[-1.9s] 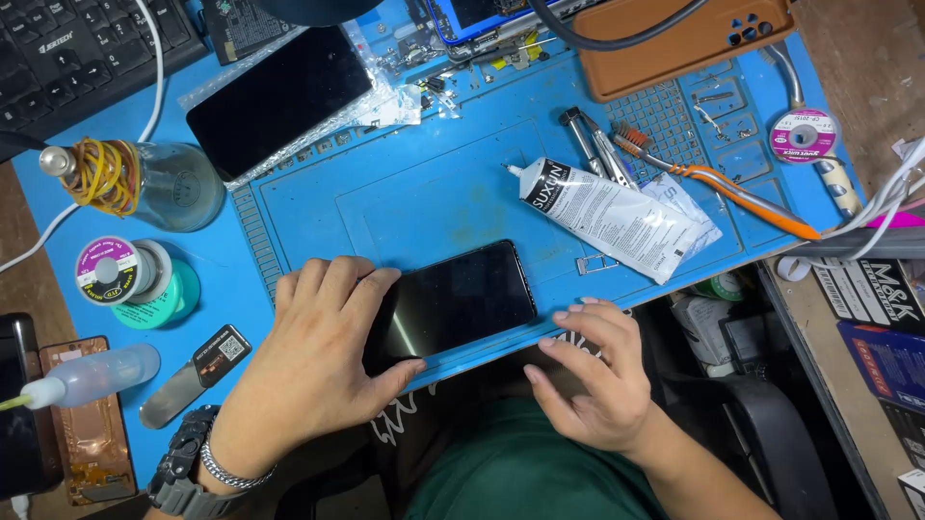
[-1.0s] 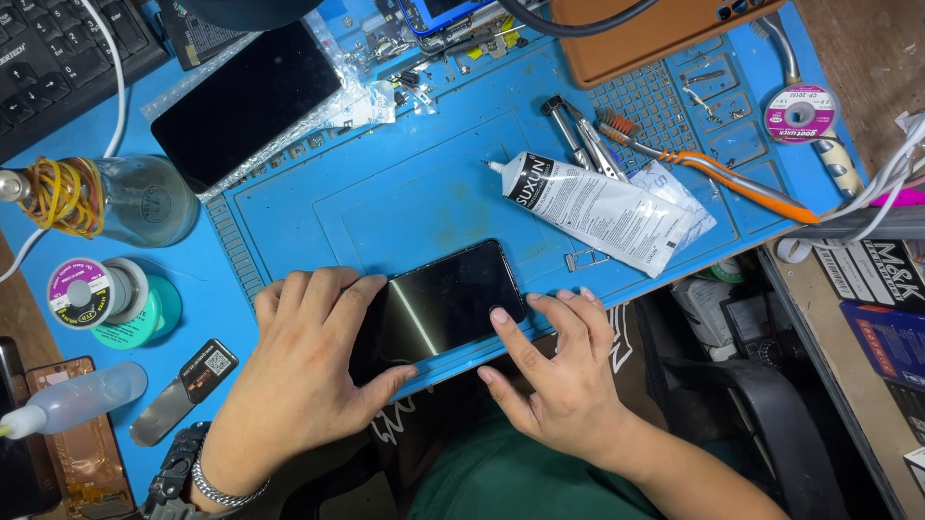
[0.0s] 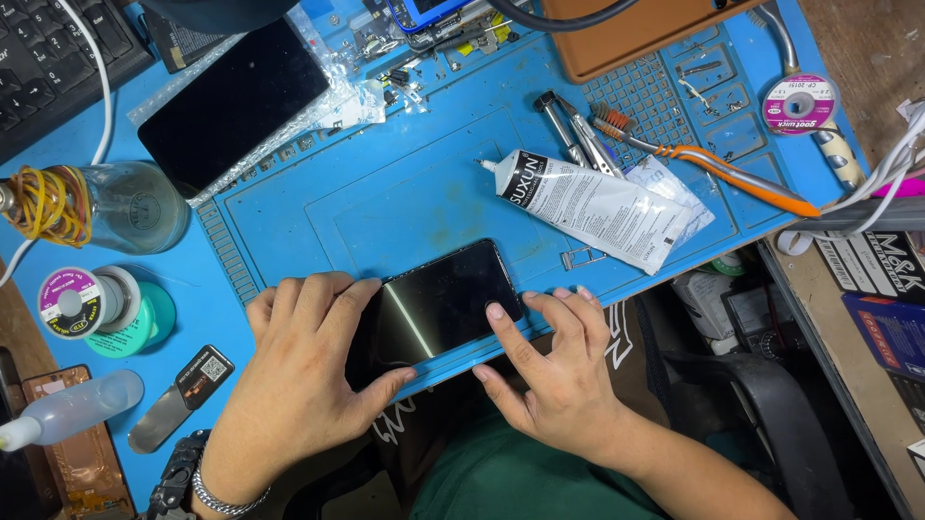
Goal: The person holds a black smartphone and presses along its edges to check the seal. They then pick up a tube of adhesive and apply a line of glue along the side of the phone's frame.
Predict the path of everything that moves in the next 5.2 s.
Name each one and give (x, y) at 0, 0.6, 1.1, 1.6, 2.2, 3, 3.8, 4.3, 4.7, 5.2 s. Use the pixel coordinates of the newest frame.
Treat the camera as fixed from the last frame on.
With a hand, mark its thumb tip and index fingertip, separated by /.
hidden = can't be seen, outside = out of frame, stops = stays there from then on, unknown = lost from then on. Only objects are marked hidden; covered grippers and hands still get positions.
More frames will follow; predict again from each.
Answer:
right hand: (477, 368)/(492, 311) (477, 368)/(495, 309) (479, 367)/(495, 309) (479, 367)/(497, 307) (479, 366)/(497, 307) (467, 368)/(495, 268) (459, 374)/(493, 277) (459, 377)/(490, 282) (460, 384)/(488, 292) (461, 384)/(487, 291)

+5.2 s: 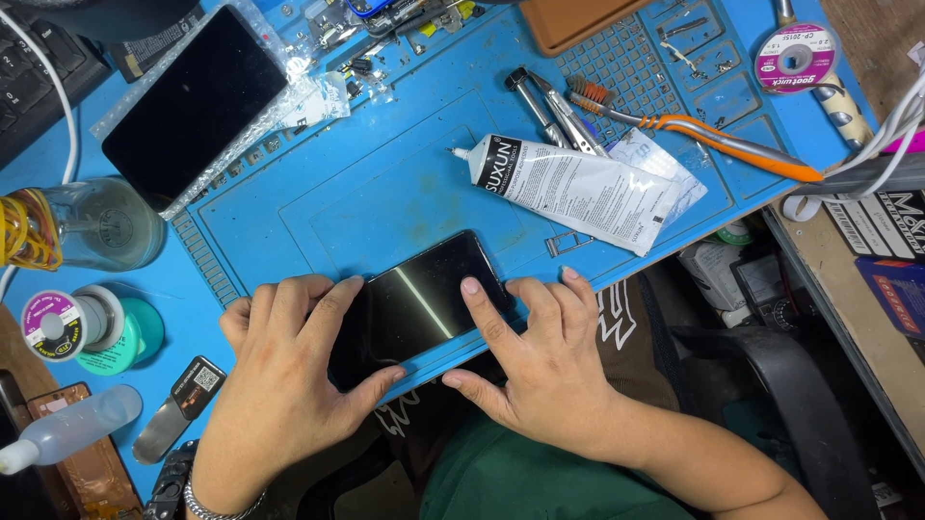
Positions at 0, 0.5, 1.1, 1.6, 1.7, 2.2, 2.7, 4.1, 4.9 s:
black smartphone with dark blue back: (413, 303) (408, 305) (393, 316) (395, 314) (395, 314) (392, 313) (406, 306) (399, 308) (386, 317)
left hand: (405, 373)/(356, 282) (405, 372)/(356, 282) (369, 462)/(300, 304) (371, 458)/(318, 351) (371, 456)/(321, 349) (374, 450)/(321, 350) (417, 446)/(368, 356) (433, 436)/(387, 354) (414, 444)/(366, 356)
right hand: (447, 382)/(466, 285) (442, 381)/(467, 286) (443, 379)/(461, 290) (445, 370)/(454, 290) (442, 370)/(452, 289) (441, 368)/(449, 289) (433, 407)/(444, 319) (423, 408)/(431, 324) (414, 397)/(434, 314)

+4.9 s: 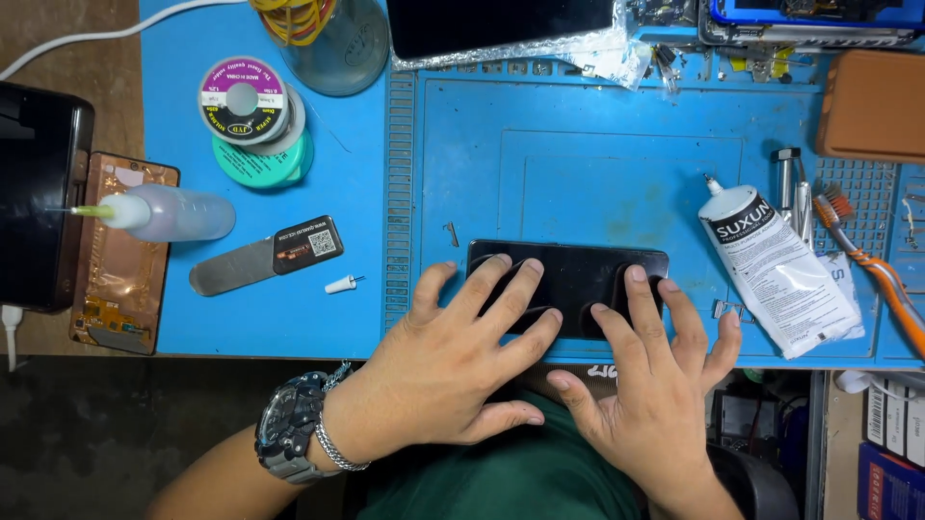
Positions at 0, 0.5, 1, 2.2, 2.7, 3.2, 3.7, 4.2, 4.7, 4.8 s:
black smartphone with dark blue back: (567, 290) (568, 292) (585, 319) (589, 349) (583, 342) (571, 368) (556, 394) (556, 408) stops
left hand: (546, 422)/(547, 318) (517, 319)/(500, 225) (525, 341)/(511, 302) (551, 363)/(546, 340) (548, 358)/(540, 336) (541, 361)/(538, 343) (519, 379)/(526, 335) (543, 384)/(543, 392) (547, 381)/(544, 367) (548, 381)/(543, 372)
right hand: (547, 376)/(594, 310) (601, 324)/(680, 261) (624, 328)/(669, 288) (636, 361)/(669, 341) (640, 353)/(671, 334) (633, 379)/(649, 347) (602, 414)/(601, 398) (594, 427)/(595, 401) (593, 446)/(587, 431) (593, 449)/(587, 434)

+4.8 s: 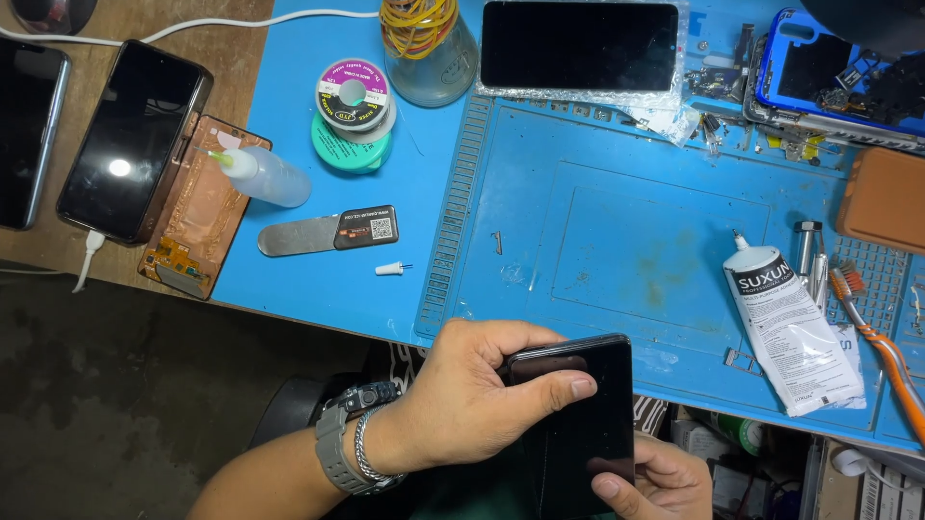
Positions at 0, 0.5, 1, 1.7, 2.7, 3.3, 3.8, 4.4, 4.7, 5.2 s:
black smartphone with dark blue back: (575, 425) (574, 425) (577, 423) (577, 432) (581, 450) (587, 472) (594, 464) (584, 471) (580, 468) (584, 459)
left hand: (586, 382)/(580, 376) (584, 376)/(572, 384) (588, 384)/(590, 377) (570, 438)/(580, 397) (550, 451)/(559, 416) (539, 468)/(560, 418) (541, 456)/(556, 412) (550, 466)/(561, 437) (552, 461)/(557, 437) (560, 450)/(559, 429)
right hand: (599, 473)/(594, 458) (596, 479)/(593, 461) (591, 469)/(592, 453) (608, 471)/(612, 449) (620, 475)/(618, 442) outside/(626, 470) (628, 506)/(616, 452) (598, 503)/(602, 469) (594, 494)/(600, 468) (589, 476)/(600, 452)

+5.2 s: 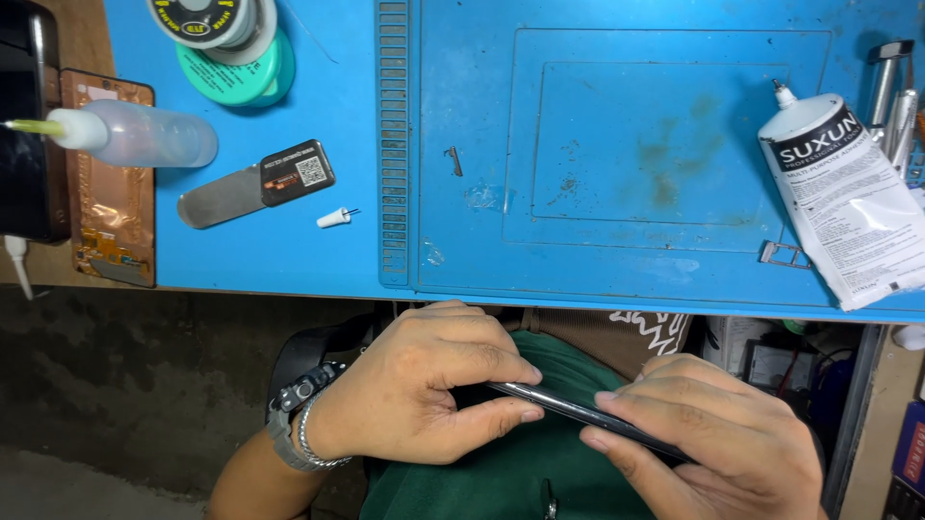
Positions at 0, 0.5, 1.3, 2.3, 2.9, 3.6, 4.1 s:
black smartphone with dark blue back: (575, 413) (584, 403) (572, 436) (574, 421) (562, 405) (557, 421) (542, 406)
left hand: (540, 412)/(542, 383) (539, 406)/(552, 382) (554, 452)/(573, 413) (558, 435)/(566, 399) (550, 422)/(553, 382) (560, 447)/(563, 402) (511, 425)/(515, 381)
right hand: (585, 428)/(596, 399) (592, 428)/(613, 381) (566, 444)/(563, 417) (576, 442)/(579, 401) (573, 430)/(582, 388) (576, 439)/(579, 396) (569, 427)/(571, 403)

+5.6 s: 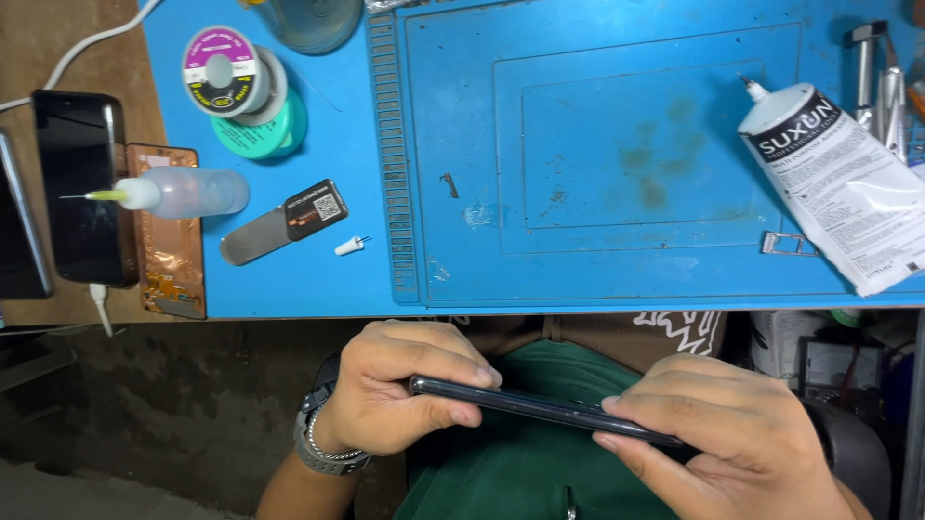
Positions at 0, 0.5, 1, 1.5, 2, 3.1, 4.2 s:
black smartphone with dark blue back: (549, 412) (540, 426) (539, 437) (540, 421) (523, 359) (524, 390) (525, 395)
left hand: (477, 414)/(485, 379) (480, 474)/(484, 430) (474, 492)/(503, 464) (460, 496)/(527, 457) (426, 345)/(440, 321) (490, 448)/(525, 357) (495, 446)/(517, 348)
right hand: (610, 442)/(602, 403) (591, 475)/(590, 434) (574, 483)/(580, 462) (550, 475)/(548, 452) (605, 395)/(610, 372) (592, 519)/(544, 419) (557, 501)/(486, 377)

